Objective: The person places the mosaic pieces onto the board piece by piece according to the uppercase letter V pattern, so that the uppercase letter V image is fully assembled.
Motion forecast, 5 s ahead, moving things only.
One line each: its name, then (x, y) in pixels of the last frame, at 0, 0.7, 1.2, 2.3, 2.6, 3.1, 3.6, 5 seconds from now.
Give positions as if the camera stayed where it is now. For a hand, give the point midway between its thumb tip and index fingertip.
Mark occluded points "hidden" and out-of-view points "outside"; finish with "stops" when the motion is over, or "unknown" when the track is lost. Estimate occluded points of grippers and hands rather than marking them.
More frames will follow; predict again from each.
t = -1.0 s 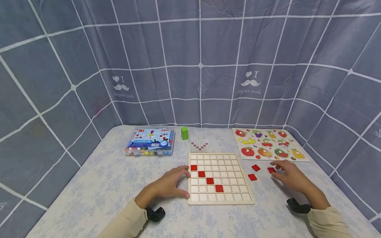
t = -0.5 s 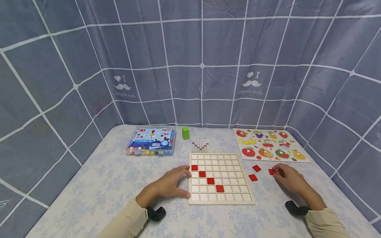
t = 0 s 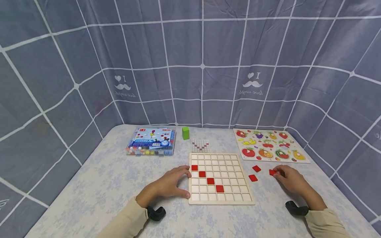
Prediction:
red square mosaic tile: (273, 172) (272, 171) (260, 167) (226, 182) stops
right hand: (273, 175) (272, 174) (260, 171) (226, 184) (225, 183) (226, 184) (226, 184) (255, 170)

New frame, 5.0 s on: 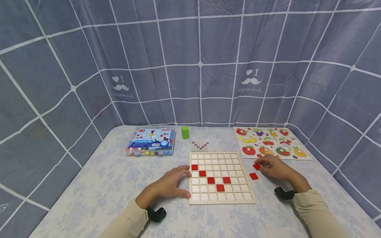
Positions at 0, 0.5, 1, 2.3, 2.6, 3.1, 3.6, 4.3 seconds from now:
red square mosaic tile: (257, 167) (256, 166) (251, 164) (232, 173) stops
right hand: (255, 167) (256, 168) (250, 167) (232, 175) stops

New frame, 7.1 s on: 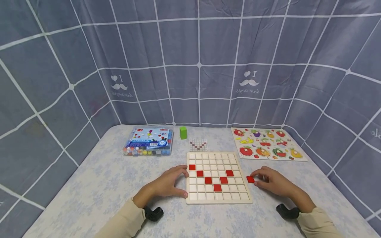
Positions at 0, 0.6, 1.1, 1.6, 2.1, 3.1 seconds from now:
red square mosaic tile: (251, 179) (251, 180) (243, 168) (234, 165) stops
right hand: (251, 181) (251, 182) (244, 170) (235, 166) stops

